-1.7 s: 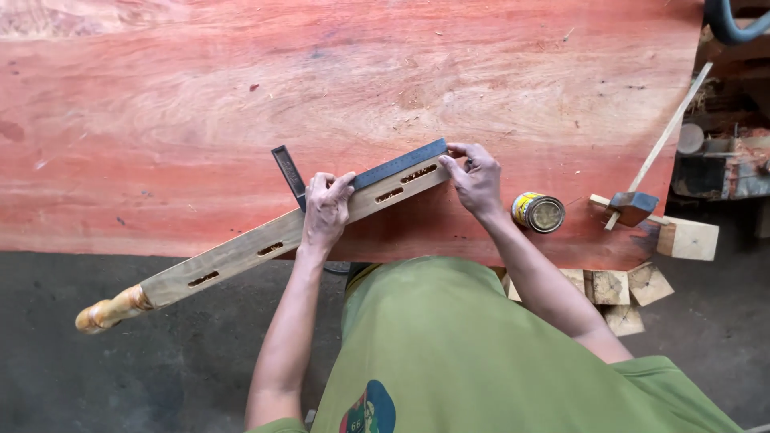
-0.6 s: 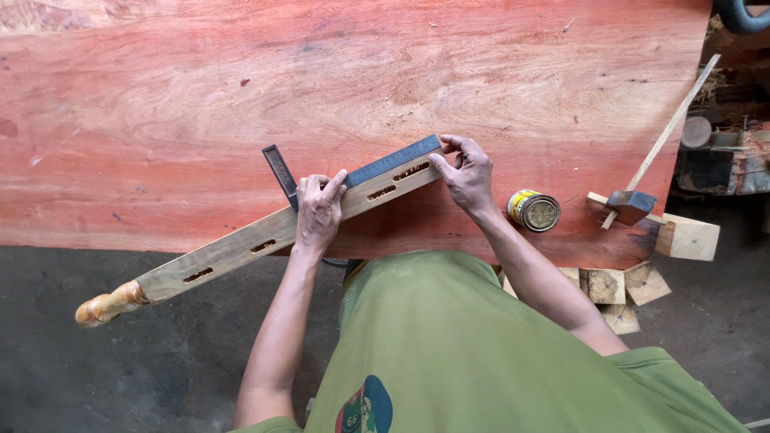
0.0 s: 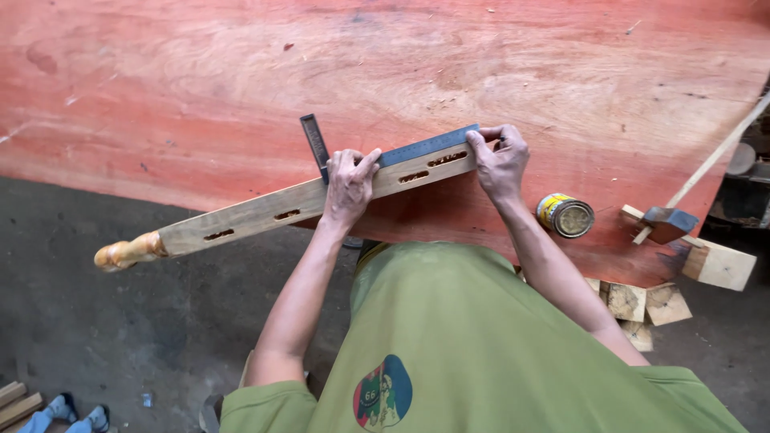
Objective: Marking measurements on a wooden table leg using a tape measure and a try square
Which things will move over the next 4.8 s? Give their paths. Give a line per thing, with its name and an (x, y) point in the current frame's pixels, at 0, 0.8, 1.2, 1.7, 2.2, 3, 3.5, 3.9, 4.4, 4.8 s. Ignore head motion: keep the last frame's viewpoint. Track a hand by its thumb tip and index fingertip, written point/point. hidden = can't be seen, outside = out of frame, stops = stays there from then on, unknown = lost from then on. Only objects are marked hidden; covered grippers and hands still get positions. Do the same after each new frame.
metal try square: (391, 156) (382, 162) (384, 162) (383, 163) (384, 163) (382, 163) (369, 184) (375, 182) (384, 194) (385, 195)
silver pen: (496, 146) (414, 178) (419, 180) (416, 181) (416, 182) (424, 176) (434, 223) (417, 247) (448, 248) (425, 222)
left hand: (377, 165)/(379, 153) (378, 166)/(372, 160) (377, 166)/(371, 162) (378, 166)/(371, 163) (377, 166)/(371, 163) (376, 165)/(369, 163) (375, 159)/(350, 142) (360, 156)/(349, 149) (362, 168)/(362, 148) (364, 168)/(364, 148)
right hand: (472, 132)/(479, 131) (398, 171)/(386, 174) (392, 173)/(390, 170) (390, 175)/(388, 173) (390, 174)/(389, 174) (398, 168)/(396, 168) (416, 205)/(415, 208) (401, 227)/(393, 222) (439, 227)/(436, 237) (420, 217)/(422, 207)

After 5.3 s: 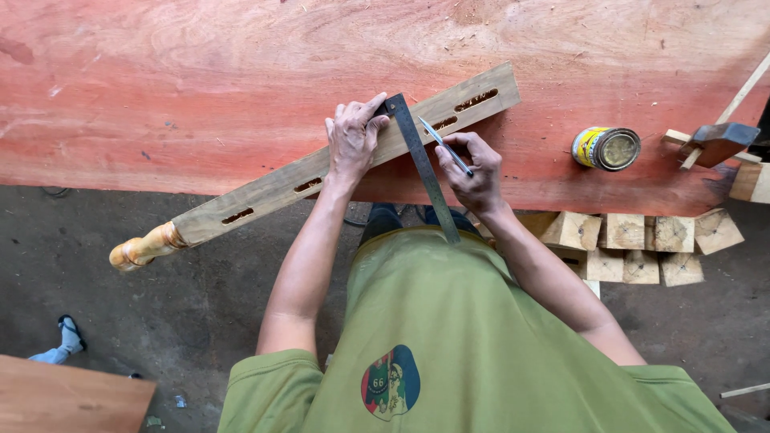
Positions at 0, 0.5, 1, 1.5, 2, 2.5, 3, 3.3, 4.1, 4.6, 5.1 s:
wooden table leg with turned end: (316, 170) (316, 170) (316, 170) (316, 170) (316, 170) (316, 170) (316, 170) (316, 170) (339, 138) (335, 140) (345, 157)
metal try square: (414, 144) (413, 144) (413, 144) (413, 144) (414, 144) (413, 144) (404, 129) (320, 91) (475, 37) (437, 14) (425, 33)
silver pen: (446, 147) (433, 135) (438, 134) (435, 135) (431, 134) (432, 134) (472, 149) (484, 148) (508, 146) (506, 118) (500, 136)
left hand: (388, 117)/(385, 96) (388, 117)/(385, 97) (387, 115)/(383, 99) (388, 116)/(385, 98) (388, 116)/(386, 98) (388, 115)/(384, 98) (372, 108)/(365, 92) (305, 148)/(296, 146) (335, 149)/(333, 115) (388, 136)/(339, 111) (381, 138)/(370, 115)
right hand: (440, 145)/(446, 139) (425, 132)/(430, 128) (429, 132)/(431, 129) (426, 132)/(430, 129) (424, 129)/(425, 129) (426, 131)/(427, 132) (479, 136)/(469, 136) (375, 234)/(378, 161) (500, 82)/(507, 98) (488, 60)/(496, 66) (482, 79)/(486, 85)

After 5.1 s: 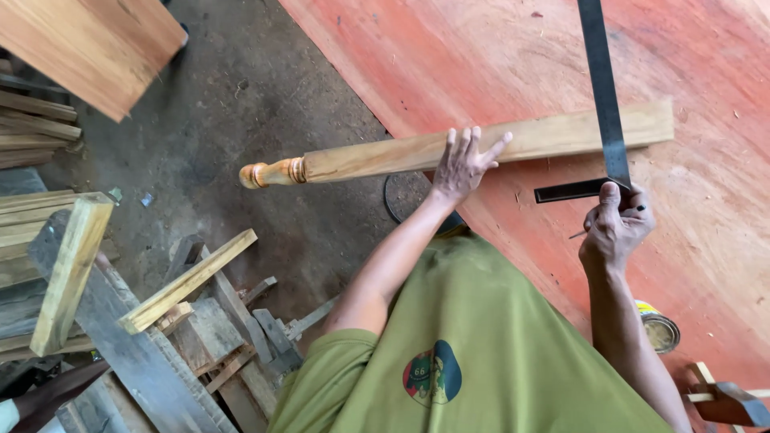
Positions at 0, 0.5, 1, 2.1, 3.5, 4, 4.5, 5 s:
metal try square: (609, 118) (637, 135) (550, 125) (544, 106) stops
silver pen: (582, 232) (591, 243) (532, 223) (523, 206) (524, 204) (524, 204) (524, 205) (607, 159)
left hand: (494, 159)/(509, 135) (498, 170)/(500, 116) (513, 188)/(515, 121) (516, 174)/(544, 139) stops
right hand: (612, 184)/(610, 190) (629, 196)/(627, 198) (550, 177)/(549, 177) (539, 156)/(535, 159) (537, 156)/(535, 158) (539, 156)/(536, 159) (540, 156)/(535, 160) (644, 141)/(610, 150)

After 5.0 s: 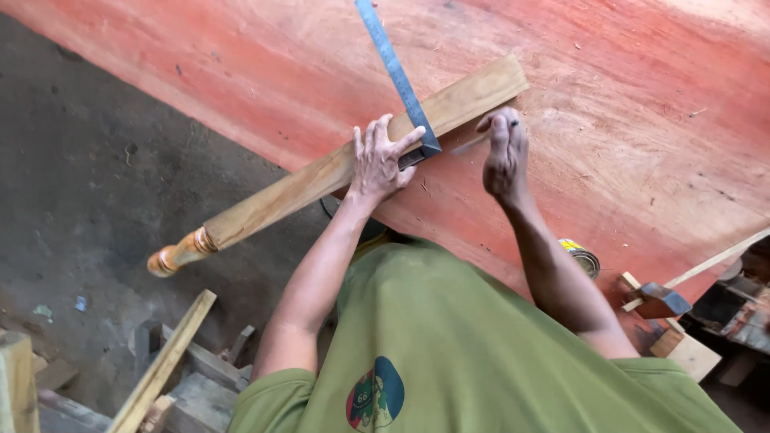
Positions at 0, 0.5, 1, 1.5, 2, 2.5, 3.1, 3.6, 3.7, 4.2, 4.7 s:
wooden table leg with turned end: (344, 165) (344, 165) (344, 165) (336, 150) (334, 136) (275, 102) (274, 97) (284, 106) (292, 114) (333, 140) (330, 125)
metal try square: (408, 96) (408, 94) (411, 93) (584, 157) (561, 167) stops
silver pen: (479, 140) (445, 122) (481, 185) (510, 237) (495, 253) (372, 375) (324, 358) (496, 231) (497, 222) (491, 236) (491, 236)
left hand: (413, 167)/(422, 130) (412, 166)/(421, 130) (412, 166)/(422, 128) (359, 167)/(341, 118) (327, 160)/(320, 102) (240, 103)/(283, 77) (276, 122)/(291, 63) (292, 126)/(304, 81) (308, 143)/(308, 86) (344, 152)/(329, 107) (368, 129)/(335, 65)
right hand: (501, 115)/(479, 128) (444, 130)/(435, 119) (449, 144)/(453, 147) (548, 188)/(534, 195) (495, 234)/(485, 226) outside (389, 318)/(376, 301) (480, 238)/(496, 230) (487, 234)/(500, 219) (498, 237)/(521, 224) (547, 271)/(610, 255)

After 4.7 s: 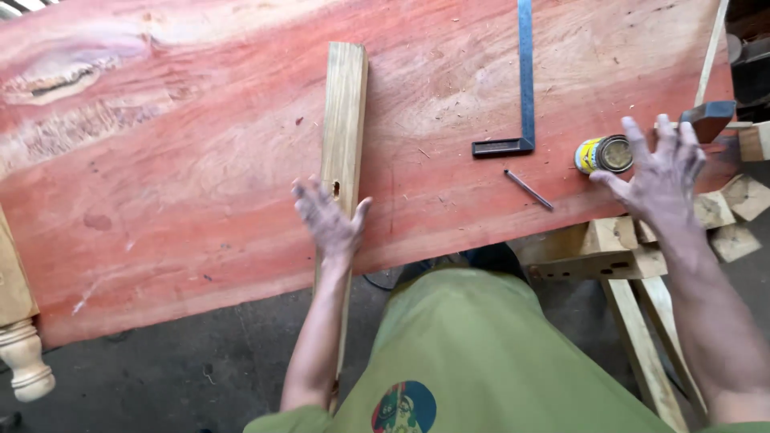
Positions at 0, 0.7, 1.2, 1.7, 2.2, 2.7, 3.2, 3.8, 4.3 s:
wooden table leg with turned end: (338, 216) (336, 222) (338, 214) (342, 194) (329, 169) (335, 168) (330, 166) (328, 169) (323, 168)
wooden marking gauge with long beam: (707, 119) (707, 119) (697, 116) (670, 86) (312, 100) (311, 98) (311, 99) (290, 18) (299, 87)
left hand: (369, 194)/(311, 174) (355, 249)/(314, 245) (358, 247)/(319, 252) (363, 193)/(312, 186) (346, 166)/(301, 160) (351, 165)/(307, 156) (346, 165)/(303, 158) (341, 164)/(301, 159) (333, 169)/(299, 160)
right hand: (596, 170)/(631, 115) (695, 159)/(720, 128) (712, 128)/(708, 101) (695, 101)/(680, 75) (296, 114)/(311, 72) (309, 99)/(317, 66) (311, 102)/(319, 73) (296, 15)/outside (298, 97)/(303, 67)

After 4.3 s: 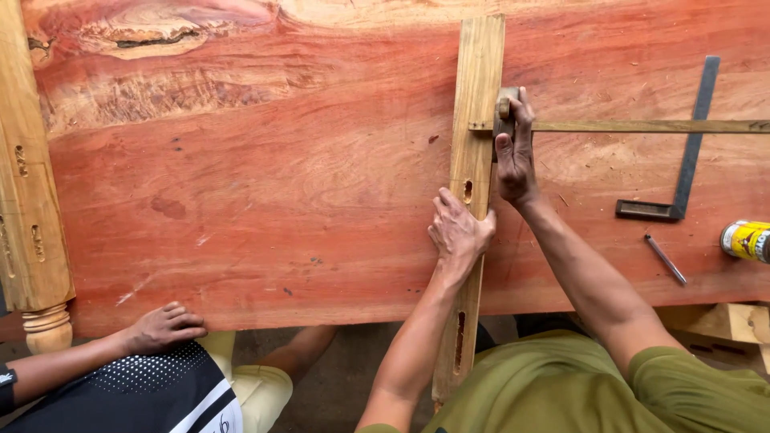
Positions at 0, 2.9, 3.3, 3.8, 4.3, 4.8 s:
wooden table leg with turned end: (469, 204) (499, 248) (483, 249) (489, 270) (493, 275) (518, 282)
metal try square: (691, 156) (691, 156) (691, 156) (699, 157) (679, 228) (663, 226)
silver pen: (665, 260) (665, 260) (665, 260) (665, 260) (665, 260) (663, 298)
wooden marking gauge with long beam: (508, 123) outside stops
left hand: (490, 212)/(445, 191) (497, 255)/(455, 249) (476, 260)/(445, 242) (457, 280)/(456, 247) (475, 287)/(470, 250) (631, 281)/(642, 257)

